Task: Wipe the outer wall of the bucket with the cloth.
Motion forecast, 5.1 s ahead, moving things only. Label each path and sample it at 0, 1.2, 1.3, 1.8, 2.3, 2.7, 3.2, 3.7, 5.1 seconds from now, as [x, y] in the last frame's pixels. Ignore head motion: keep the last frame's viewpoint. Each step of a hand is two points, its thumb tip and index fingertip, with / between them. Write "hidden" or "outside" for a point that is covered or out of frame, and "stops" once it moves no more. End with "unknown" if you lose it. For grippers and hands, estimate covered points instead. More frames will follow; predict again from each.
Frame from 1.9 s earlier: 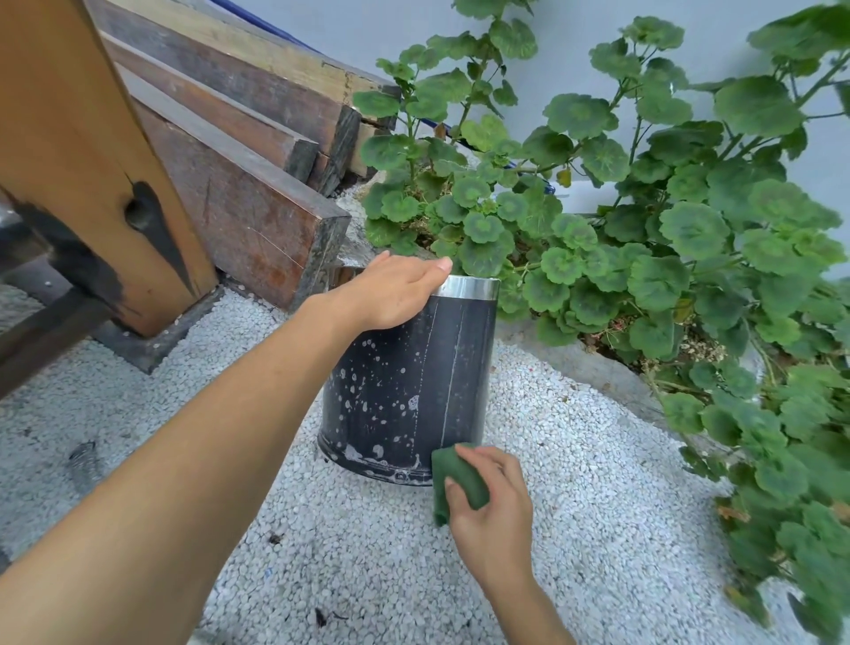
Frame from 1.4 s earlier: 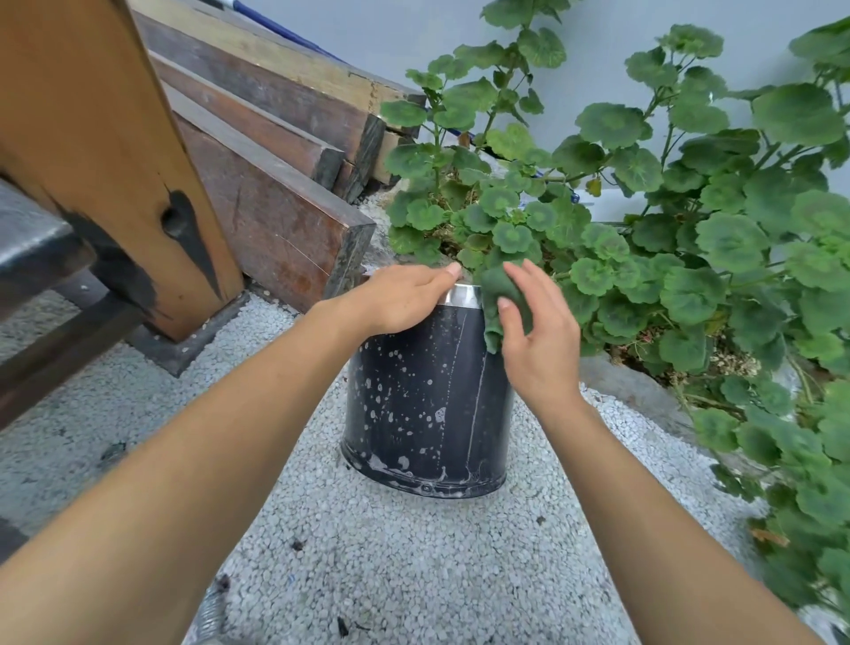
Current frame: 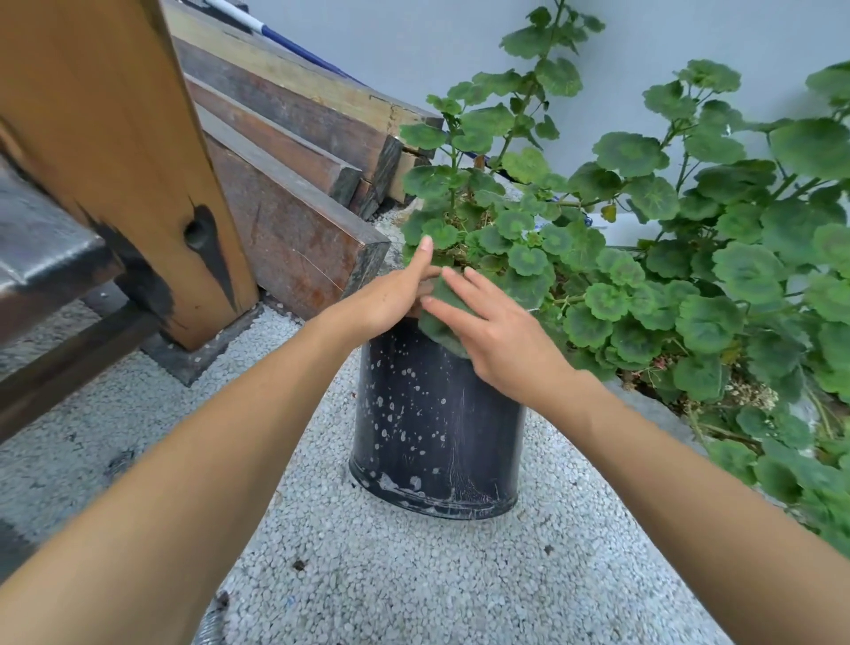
green cloth: [445, 323] [461, 457] [464, 393] [439, 341] [448, 465] [425, 347] [423, 392] [415, 450] [440, 381]
left hand: [436, 235]/[447, 270] [458, 264]/[466, 291] [452, 252]/[464, 287] [431, 230]/[443, 267] [443, 257]/[451, 281] [430, 238]/[440, 278] [429, 241]/[435, 269] [416, 241]/[435, 278] [417, 253]/[436, 304]
right hand: [462, 327]/[436, 296] [460, 479]/[425, 471] [458, 414]/[438, 396] [439, 376]/[418, 350] [465, 503]/[417, 496] [445, 361]/[416, 342] [423, 436]/[388, 411] [421, 482]/[380, 465] [426, 375]/[417, 353]

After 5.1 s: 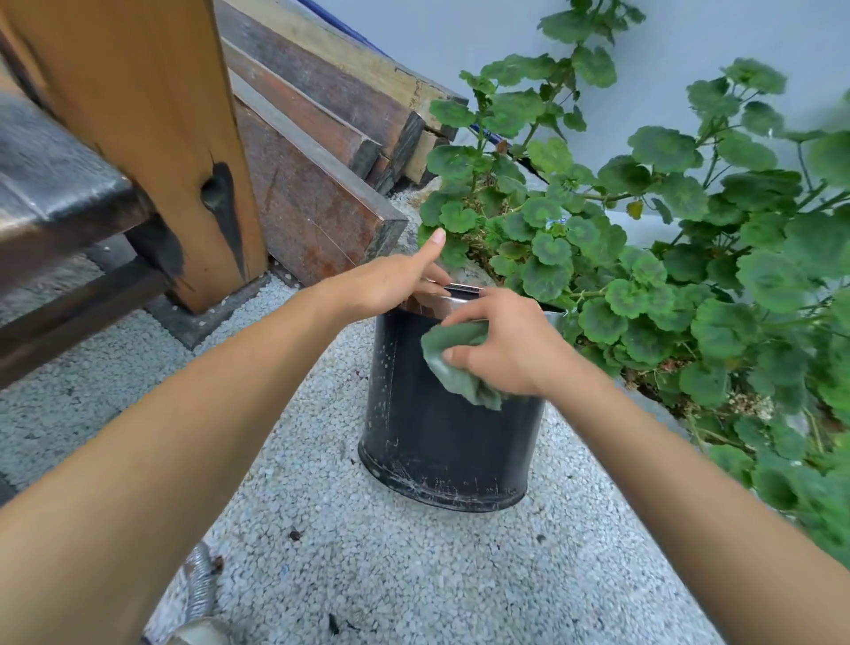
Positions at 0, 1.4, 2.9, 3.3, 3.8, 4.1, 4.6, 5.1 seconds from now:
black bucket with silver rim: [453, 403] [450, 389] [445, 373] [446, 372] [441, 401] [437, 412] [456, 389] [449, 367]
green cloth: [458, 362] [468, 309] [415, 420] [418, 440] [491, 371] [565, 351] [552, 289] [489, 409]
left hand: [446, 230]/[456, 285] [466, 250]/[456, 296] [425, 198]/[450, 283] [426, 205]/[450, 285] [425, 263]/[391, 329] [470, 305]/[435, 322] [514, 212]/[508, 270] [500, 186]/[494, 238]
right hand: [445, 354]/[436, 333] [479, 322]/[476, 295] [415, 464]/[376, 447] [418, 436]/[397, 398] [468, 371]/[456, 368] [545, 353]/[533, 352] [550, 293]/[557, 253] [491, 448]/[475, 409]

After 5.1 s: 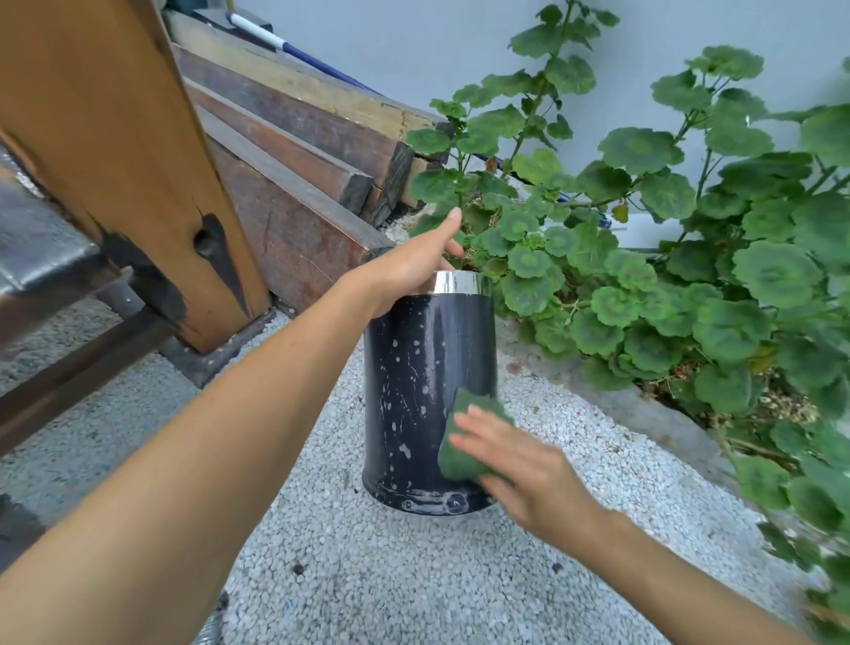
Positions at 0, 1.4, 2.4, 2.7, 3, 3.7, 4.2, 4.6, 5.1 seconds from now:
black bucket with silver rim: [430, 392] [449, 396] [436, 421] [445, 401] [442, 398] [436, 416] [461, 402] [465, 404] [462, 414]
green cloth: [470, 434] [466, 489] [444, 360] [444, 481] [449, 474] [435, 346] [493, 506] [523, 419] [454, 325]
left hand: [459, 208]/[468, 258] [488, 200]/[482, 233] [466, 194]/[490, 257] [473, 200]/[496, 258] [449, 214]/[476, 273] [439, 198]/[465, 260] [488, 274]/[469, 311] [468, 250]/[478, 300] [441, 230]/[472, 313]
right hand: [476, 474]/[453, 435] [453, 543]/[434, 512] [415, 402]/[420, 357] [412, 543]/[413, 505] [422, 516]/[421, 482] [415, 395]/[412, 358] [470, 559]/[460, 525] [549, 370]/[525, 357] [445, 330]/[432, 287]

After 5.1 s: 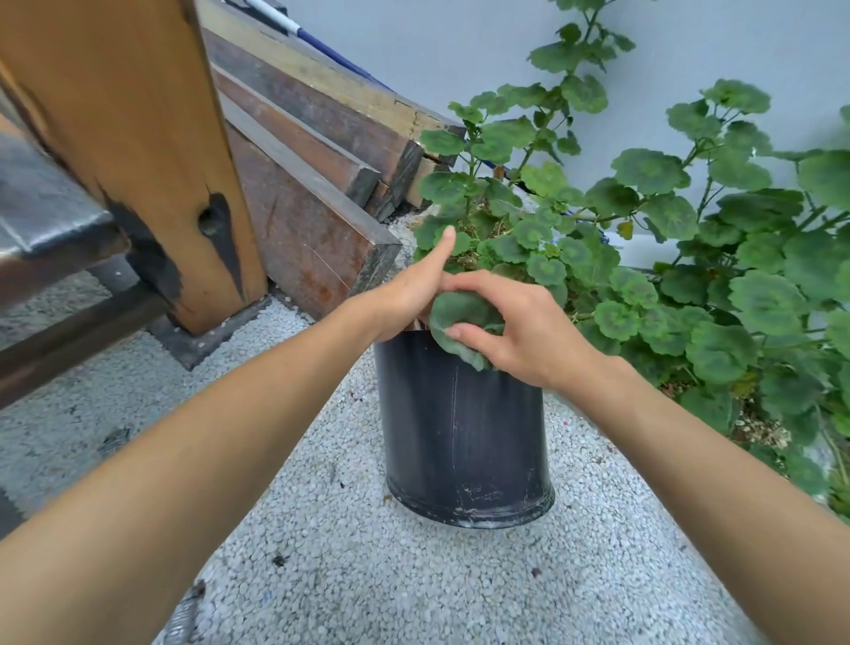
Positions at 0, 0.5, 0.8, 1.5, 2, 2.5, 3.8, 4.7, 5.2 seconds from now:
black bucket with silver rim: [462, 415] [460, 392] [477, 399] [423, 386] [419, 400] [476, 364] [464, 464] [533, 391] [471, 421]
green cloth: [464, 326] [459, 416] [474, 499] [507, 463] [473, 493] [559, 450] [516, 504] [557, 433] [525, 455]
left hand: [456, 231]/[480, 315] [481, 262]/[482, 306] [511, 294]/[497, 319] [395, 264]/[371, 276] [442, 273]/[398, 307] [480, 236]/[407, 276] [515, 319]/[436, 338] [561, 267]/[434, 303] [558, 265]/[454, 298]
right hand: [454, 330]/[445, 286] [444, 458]/[431, 426] [481, 523]/[443, 509] [493, 487]/[485, 456] [458, 520]/[449, 487] [544, 459]/[558, 417] [518, 478]/[516, 461] [556, 408]/[542, 401] [532, 426]/[527, 411]

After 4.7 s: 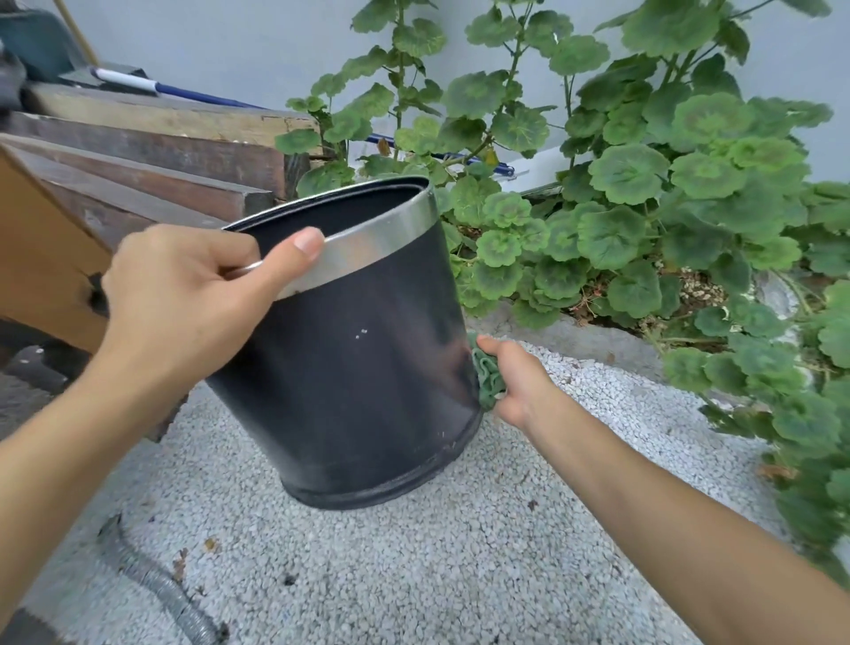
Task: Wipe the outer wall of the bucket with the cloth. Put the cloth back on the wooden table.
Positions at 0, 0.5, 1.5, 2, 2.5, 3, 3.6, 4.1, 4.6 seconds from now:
black bucket with silver rim: [356, 348] [317, 397] [293, 408] [301, 373] [325, 416] [313, 390] [307, 447] [328, 369] [350, 372]
green cloth: [486, 372] [455, 404] [431, 433] [430, 423] [467, 428] [441, 404] [437, 452] [255, 593] [441, 499]
left hand: [315, 227]/[226, 305] [336, 224]/[260, 292] [320, 210]/[255, 271] [310, 205]/[189, 308] [341, 241]/[236, 278] [353, 313]/[233, 358] [386, 285]/[290, 311] [415, 286]/[377, 308] [472, 347]/[438, 373]
right hand: [475, 349]/[465, 348] [450, 376]/[447, 363] [434, 401]/[436, 389] [434, 392]/[407, 391] [451, 399]/[434, 398] [440, 374]/[429, 370] [430, 416]/[407, 411] [278, 532]/[279, 506] [415, 469]/[391, 472]

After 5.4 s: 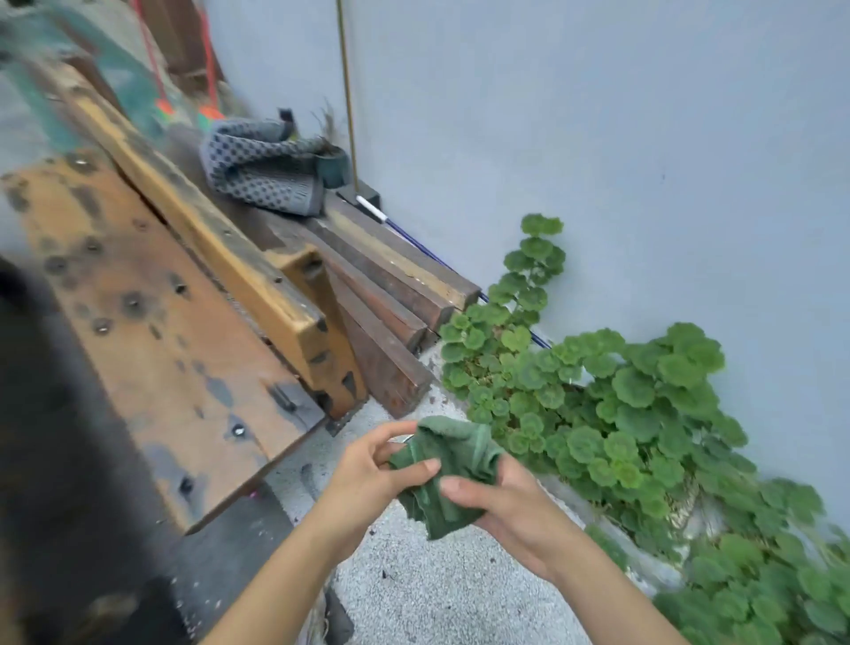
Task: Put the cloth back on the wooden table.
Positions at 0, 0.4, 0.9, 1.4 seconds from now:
green cloth: [445, 472] [221, 512] outside outside
left hand: [438, 471]/[430, 433] [137, 534]/[172, 481] outside outside
right hand: [437, 480]/[436, 449] [297, 435]/[239, 450] outside outside

